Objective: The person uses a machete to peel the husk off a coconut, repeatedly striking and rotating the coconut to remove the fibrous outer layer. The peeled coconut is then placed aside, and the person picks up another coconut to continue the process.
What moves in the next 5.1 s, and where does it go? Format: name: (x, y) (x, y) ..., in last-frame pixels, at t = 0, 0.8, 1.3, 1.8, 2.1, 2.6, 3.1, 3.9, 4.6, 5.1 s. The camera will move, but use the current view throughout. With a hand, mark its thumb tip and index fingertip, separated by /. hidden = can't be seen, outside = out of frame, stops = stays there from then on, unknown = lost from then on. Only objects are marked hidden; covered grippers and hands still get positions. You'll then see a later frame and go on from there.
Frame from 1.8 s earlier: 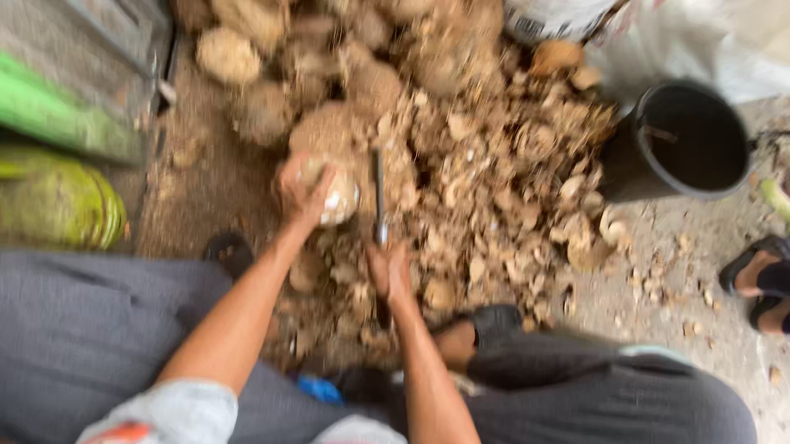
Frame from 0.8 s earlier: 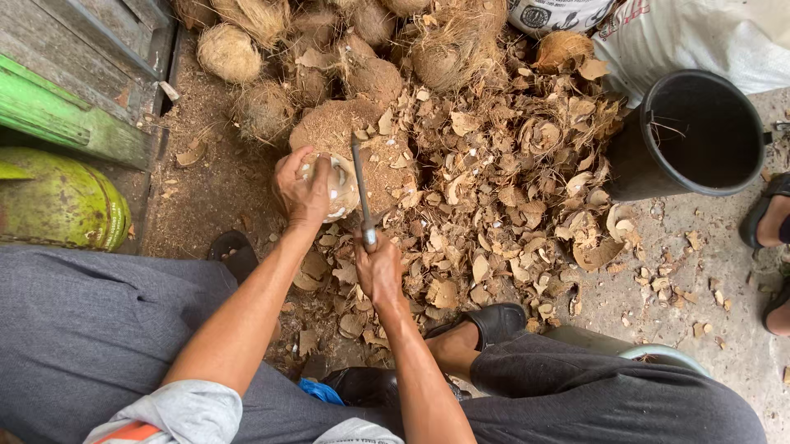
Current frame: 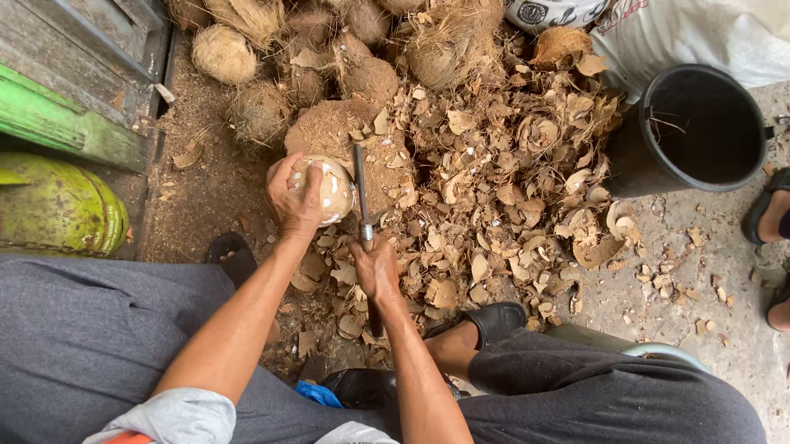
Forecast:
machete with wooden handle: (367, 231) (376, 229) (393, 219) (363, 230) (377, 242) (376, 239) (367, 231) (377, 231) (383, 221) (445, 240)
smooth peeled coconut with white patches: (320, 190) (326, 187) (310, 188) (305, 179) (313, 184) (311, 184) (314, 174) (326, 178) (331, 177) (388, 174)
left hand: (317, 169)/(308, 159) (323, 167)/(313, 154) (290, 160)/(292, 159) (285, 145)/(288, 159) (284, 148)/(290, 158) (288, 140)/(296, 153) (307, 138)/(301, 158) (324, 139)/(296, 152) (334, 160)/(308, 161) (398, 166)/(370, 145)
right hand: (357, 241)/(362, 256) (362, 240)/(367, 253) (372, 223)/(375, 241) (352, 231)/(357, 249) (366, 248)/(366, 258) (362, 241)/(361, 255) (360, 229)/(362, 246) (367, 228)/(370, 249) (369, 238)/(374, 253) (418, 247)/(429, 263)

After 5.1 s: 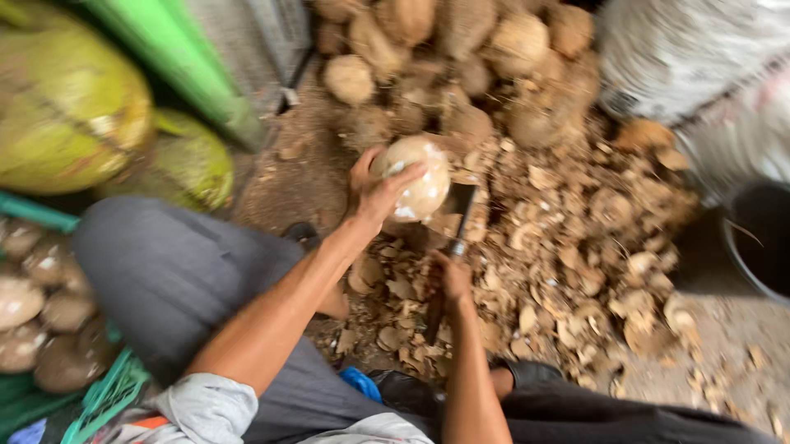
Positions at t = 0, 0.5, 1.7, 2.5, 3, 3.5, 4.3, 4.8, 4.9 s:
machete with wooden handle: (457, 248) (565, 314) (492, 269) (402, 295) (332, 387) (333, 390) (448, 278) (395, 243) (401, 247)
smooth peeled coconut with white patches: (411, 179) (162, 106) hidden hidden hidden hidden hidden hidden hidden
pale fibrous coconut: (517, 44) (517, 44) (517, 44) (517, 44) (463, 29) (394, 10) (358, 222) (339, 190) (328, 195)
left hand: (422, 171)/(395, 154) (123, 94)/(117, 75) (86, 122)/(81, 108) (379, 114)/(367, 83) unknown
right hand: (431, 253)/(440, 268) (542, 312)/(546, 325) (470, 270)/(473, 280) (383, 292)/(383, 312) (337, 342)/(337, 360) (327, 368)/(325, 377) (420, 273)/(425, 287) (383, 260)/(385, 268) (397, 256)/(396, 265)

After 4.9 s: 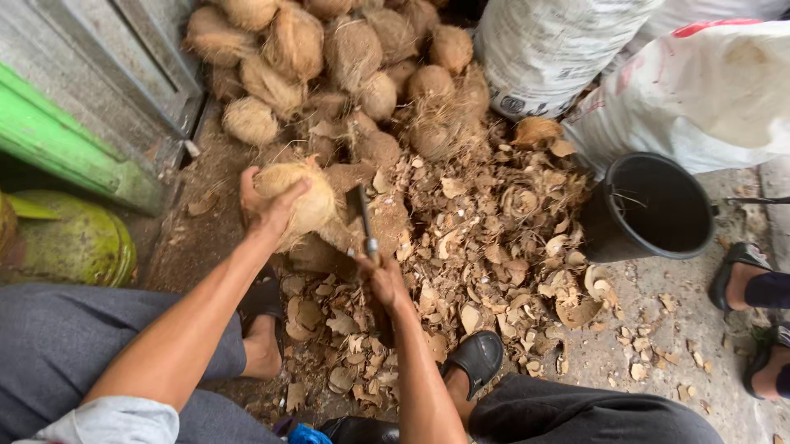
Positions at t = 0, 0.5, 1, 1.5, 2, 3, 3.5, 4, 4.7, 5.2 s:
machete with wooden handle: (372, 245) (433, 228) (381, 243) (402, 224) (396, 230) (395, 237) (416, 224) (451, 206) (375, 253) (376, 261)
pale fibrous coconut: (295, 199) (324, 208) (318, 206) (328, 194) (329, 198) (325, 198) (326, 186) (336, 182) (334, 203) (330, 191)
left hand: (313, 183)/(264, 166) (346, 214)/(327, 170) (322, 173)/(315, 166) (324, 175)/(318, 165) (341, 176)/(313, 150) (336, 171)/(300, 163) (316, 154)/(296, 161) (325, 147)/(315, 164) (338, 157)/(316, 154) (345, 176)/(322, 155)
right hand: (368, 254)/(368, 263) (421, 234)/(422, 240) (369, 242)/(371, 260) (371, 242)/(371, 257) (377, 243)/(382, 258) (378, 246)/(386, 262) (392, 231)/(393, 248) (402, 218)/(402, 238) (356, 248)/(358, 260) (358, 266)/(365, 284)

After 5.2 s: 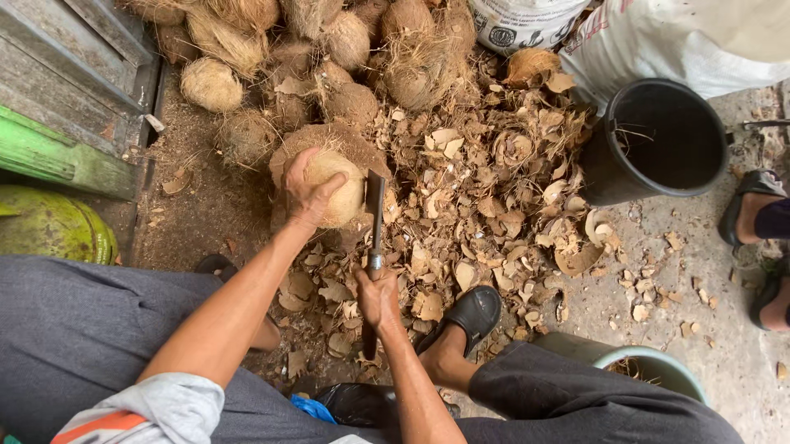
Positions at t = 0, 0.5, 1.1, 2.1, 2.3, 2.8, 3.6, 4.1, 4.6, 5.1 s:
machete with wooden handle: (375, 261) (393, 248) (371, 237) (357, 243) (398, 226) (361, 232) (357, 249) stops
pale fibrous coconut: (327, 187) (344, 193) (318, 182) (311, 194) (312, 188) (311, 187) (310, 194) (315, 199) (303, 198) (308, 205)
left hand: (342, 173)/(318, 149) (358, 176)/(345, 161) (316, 163)/(305, 153) (302, 166)/(292, 159) (305, 164)/(294, 161) (299, 163)/(292, 158) (300, 164)/(289, 166) (305, 165)/(299, 173) (298, 167)/(295, 178) (292, 155)/(289, 165)
right hand: (357, 267)/(364, 285) (377, 253)/(381, 259) (353, 263)/(359, 281) (351, 242)/(359, 261) (367, 231)/(372, 256) (353, 255)/(360, 266) (357, 258)/(362, 270) (348, 260)/(353, 269) (345, 257)/(349, 272) (350, 246)/(347, 260)

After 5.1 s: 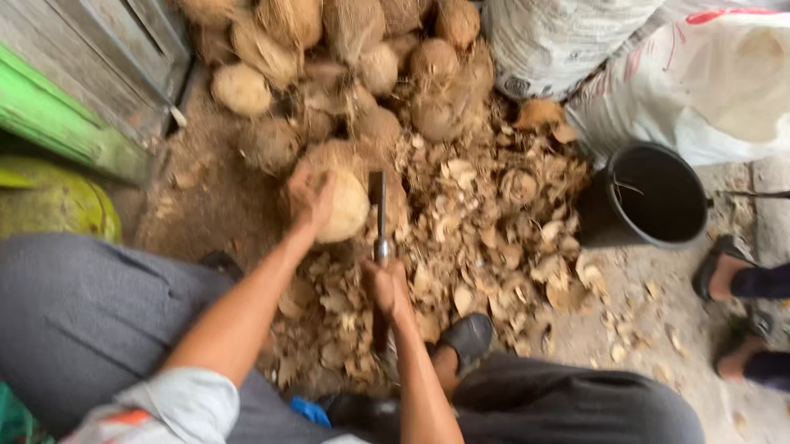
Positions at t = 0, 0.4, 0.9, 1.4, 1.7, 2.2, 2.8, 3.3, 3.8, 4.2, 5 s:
machete with wooden handle: (383, 249) (374, 246) (408, 229) (422, 231) (382, 252) (374, 250) (422, 244) (430, 253) stops
pale fibrous coconut: (332, 203) (334, 187) (326, 189) (336, 194) (328, 201) (317, 199) (325, 204) (315, 210) (326, 171) (339, 183) (342, 179)
strip of coconut husk fiber: hidden hidden hidden hidden hidden hidden (372, 234) (354, 241) (351, 222) (347, 231) (367, 251)
left hand: (325, 154)/(319, 163) (324, 150)/(318, 165) (321, 156)/(312, 170) (334, 167)/(315, 165) (335, 173)/(320, 162) (326, 173)/(315, 172) (335, 182)/(316, 169) (328, 171)/(298, 166) (363, 166)/(327, 140) (367, 178)/(331, 141) (375, 180)/(361, 148)
right hand: (368, 247)/(364, 260) (363, 249)/(362, 260) (374, 239)/(375, 257) (384, 240)/(388, 262) (367, 265)/(368, 276) (363, 261)/(371, 277) (404, 234)/(422, 233) (340, 233)/(370, 235) (341, 239)/(355, 242) (337, 238)/(344, 252) (366, 269)/(362, 267)

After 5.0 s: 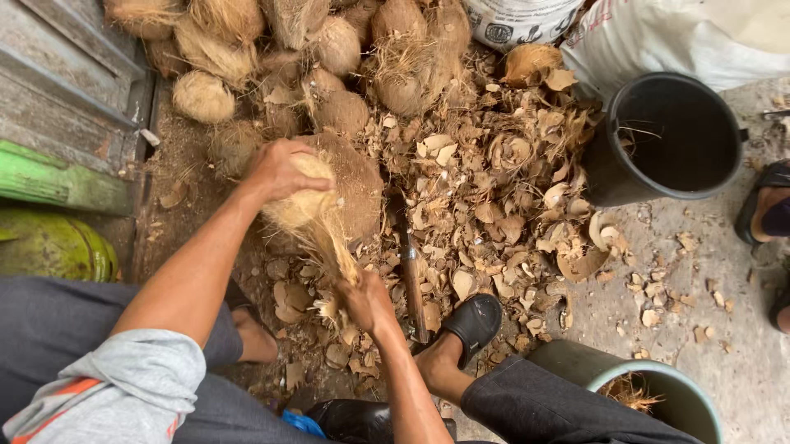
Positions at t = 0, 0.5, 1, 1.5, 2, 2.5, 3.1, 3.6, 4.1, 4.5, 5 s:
machete with wooden handle: (407, 253) (407, 253) (407, 253) (407, 253) (407, 253) (407, 253) (413, 242) (412, 216) (360, 255) stops
pale fibrous coconut: (296, 189) (297, 176) (287, 173) (282, 175) (300, 205) (285, 200) (299, 206) (304, 204) (300, 206) (300, 208) (308, 205)
strip of coconut husk fiber: (342, 257) (334, 252) (467, 228) (747, 417) hidden hidden hidden hidden hidden hidden hidden
left hand: (330, 184)/(313, 151) (326, 187)/(299, 146) (321, 183)/(289, 136) (305, 160)/(265, 138) (306, 175)/(255, 168) (287, 164)/(254, 167) (298, 177)/(274, 172) (289, 169)/(284, 185) (283, 168)/(287, 191) (283, 164)/(290, 192) (295, 163)/(287, 177)
right hand: (338, 279)/(337, 276) (334, 280)/(343, 280) (468, 287)/(466, 304) (594, 343)/(593, 350) (557, 308)/(555, 313) (594, 277)/(584, 272) (410, 272)/(426, 258) (402, 250)/(407, 244) (349, 279)/(357, 286) (346, 275)/(348, 288) (338, 264)/(350, 284)

